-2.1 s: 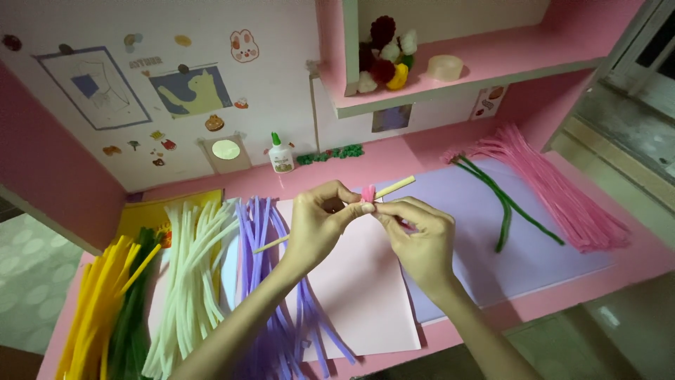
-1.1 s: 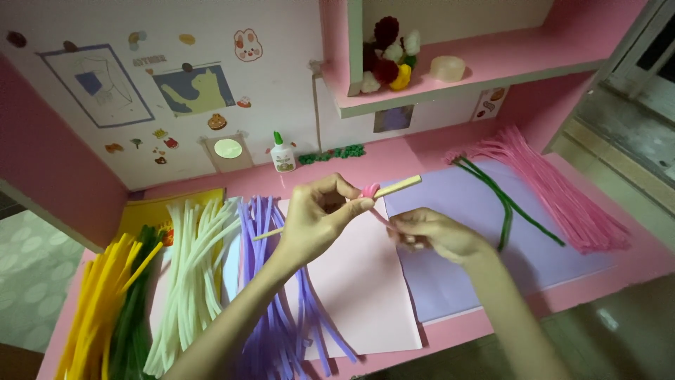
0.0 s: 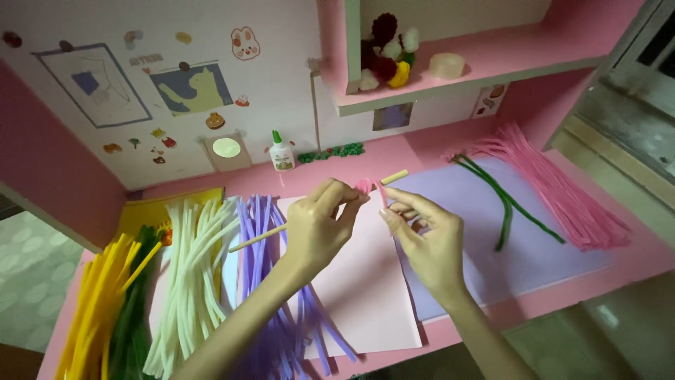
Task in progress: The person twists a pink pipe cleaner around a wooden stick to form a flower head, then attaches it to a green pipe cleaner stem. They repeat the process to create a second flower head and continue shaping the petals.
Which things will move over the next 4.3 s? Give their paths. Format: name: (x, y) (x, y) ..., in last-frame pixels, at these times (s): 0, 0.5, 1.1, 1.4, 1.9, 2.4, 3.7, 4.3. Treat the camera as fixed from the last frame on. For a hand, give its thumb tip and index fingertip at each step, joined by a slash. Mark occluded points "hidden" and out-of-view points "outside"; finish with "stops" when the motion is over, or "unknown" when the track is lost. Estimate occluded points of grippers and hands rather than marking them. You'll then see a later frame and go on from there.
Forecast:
wooden stick: (320, 211) (338, 214) (343, 214) (337, 206) (331, 219) (337, 215) (344, 211) (344, 213)
pink pipe cleaner: (368, 187) (371, 191) (372, 189) (367, 186) (384, 211) (375, 198) (375, 200) (380, 203)
left hand: (363, 197)/(357, 197) (377, 202)/(367, 201) (376, 198)/(368, 199) (370, 194)/(362, 192) (377, 223)/(371, 216) (373, 202)/(367, 203) (373, 205)/(366, 203) (375, 209)/(371, 206)
right hand: (384, 211)/(386, 190) (379, 206)/(376, 205) (380, 208)/(378, 204) (390, 210)/(383, 220) (397, 202)/(397, 190) (393, 199)/(385, 186) (410, 217)/(411, 226) (388, 214)/(388, 208)

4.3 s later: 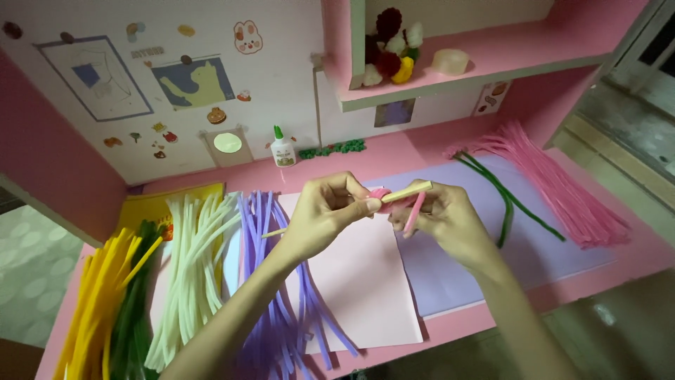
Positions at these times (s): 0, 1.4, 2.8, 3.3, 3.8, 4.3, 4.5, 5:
wooden stick: (347, 210) (329, 212) (365, 224) (353, 209) (359, 220) (367, 226) (368, 228) (374, 235)
pink pipe cleaner: (384, 201) (376, 186) (391, 208) (379, 201) (391, 208) (395, 214) (395, 219) (397, 230)
left hand: (379, 206)/(374, 203) (364, 191)/(366, 203) (396, 221)/(389, 220) (370, 199)/(367, 204) (384, 210)/(378, 214) (387, 212)/(386, 224) (389, 211)/(388, 223) (394, 218)/(392, 234)
right hand: (391, 211)/(392, 205) (382, 194)/(388, 186) (376, 233)/(389, 211) (400, 233)/(395, 210) (405, 200)/(409, 182) (402, 200)/(394, 193) (401, 206)/(388, 205) (398, 234)/(390, 230)

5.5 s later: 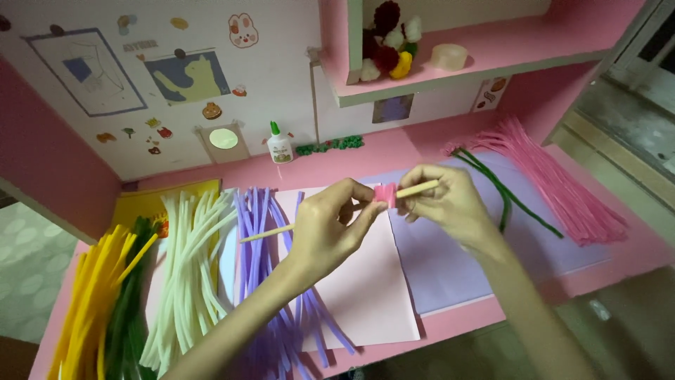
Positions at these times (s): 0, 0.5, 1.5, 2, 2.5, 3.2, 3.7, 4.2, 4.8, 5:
wooden stick: (340, 212) (321, 215) (350, 219) (363, 220) (371, 224) (369, 217) (359, 213) (361, 217) (351, 214) (346, 208)
pink pipe cleaner: (385, 195) (375, 189) (384, 196) (388, 205) (393, 211) (391, 204) (388, 197) (395, 204) (391, 205) (400, 198)
left hand: (383, 205)/(378, 203) (361, 198)/(365, 201) (387, 206)/(382, 209) (382, 210)/(381, 212) (385, 215)/(387, 221) (386, 212)/(384, 210) (389, 206)/(382, 203) (392, 213)/(386, 212) (392, 220)/(376, 211) (387, 215)/(371, 204)
right hand: (395, 202)/(397, 188) (383, 201)/(378, 200) (394, 197)/(389, 207) (398, 202)/(396, 217) (401, 207)/(399, 223) (401, 209)/(400, 218) (399, 203)/(395, 202) (400, 209)/(386, 195) (399, 211)/(389, 212) (413, 206)/(405, 206)

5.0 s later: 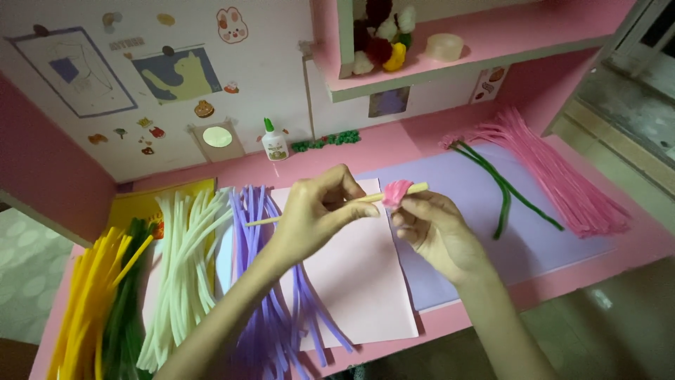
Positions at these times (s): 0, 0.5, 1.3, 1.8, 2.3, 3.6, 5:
wooden stick: (337, 206) (277, 209) (276, 224) stops
pink pipe cleaner: (395, 193) (401, 188) (374, 193) (367, 201) (371, 191) (382, 191) (374, 189)
left hand: (381, 212)/(365, 201) (313, 214)/(305, 204) (372, 187)/(373, 183) (365, 189)/(357, 182) (366, 183)/(364, 177) (387, 210)/(373, 190) (366, 191)/(370, 187)
right hand: (409, 201)/(400, 201) (406, 194)/(401, 191) (376, 199)/(373, 185) (372, 192)/(368, 190) (382, 187)/(370, 188) (379, 192)/(377, 182) (371, 193)/(371, 176)

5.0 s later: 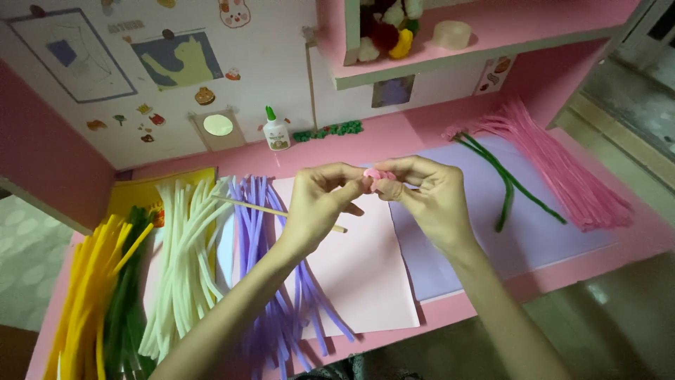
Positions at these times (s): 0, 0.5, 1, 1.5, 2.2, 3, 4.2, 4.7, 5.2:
pink pipe cleaner: (378, 178) (365, 177) (366, 170) (369, 173) (371, 183) (381, 200) (364, 179) (359, 169) (368, 177)
left hand: (369, 180)/(374, 176) (360, 181)/(368, 178) (362, 179)/(365, 181) (370, 182)/(364, 175) (371, 192)/(368, 191) (383, 215)/(383, 203) (362, 180)/(370, 179) (353, 177)/(353, 182) (363, 187)/(362, 184)
right hand: (375, 182)/(375, 165) (374, 174)/(366, 163) (378, 170)/(378, 166) (378, 183)/(381, 176) (386, 182)/(382, 193) (390, 175)/(373, 166) (378, 174)/(374, 187) (361, 168)/(358, 170) (365, 186)/(363, 180)

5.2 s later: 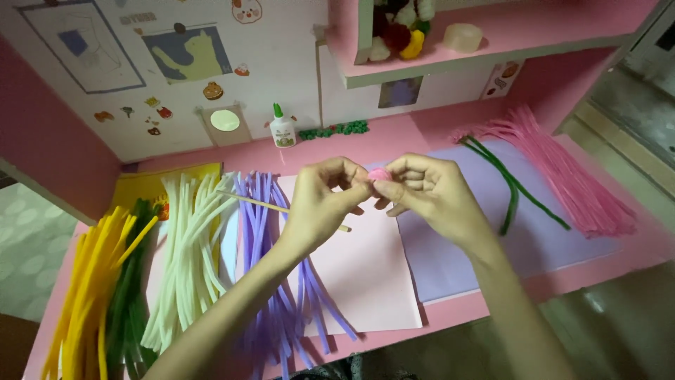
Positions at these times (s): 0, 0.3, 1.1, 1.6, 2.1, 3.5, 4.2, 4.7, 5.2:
pink pipe cleaner: (379, 177) (384, 176) (397, 172) (393, 182) (388, 170) (384, 169) (387, 181) (392, 192) (401, 173)
left hand: (374, 188)/(373, 184) (382, 190)/(379, 186) (395, 189)/(393, 179) (386, 180)/(384, 188) (381, 177)/(374, 172) (382, 179)/(378, 176) (377, 189)/(377, 183) (384, 199)/(387, 185) (385, 190)/(380, 170)
right hand: (377, 186)/(374, 181) (386, 171)/(379, 171) (405, 158)/(390, 174) (396, 167)/(385, 184) (397, 164)/(386, 168) (395, 169)/(381, 170) (390, 170)/(386, 189) (391, 175)/(390, 200) (409, 160)/(397, 177)

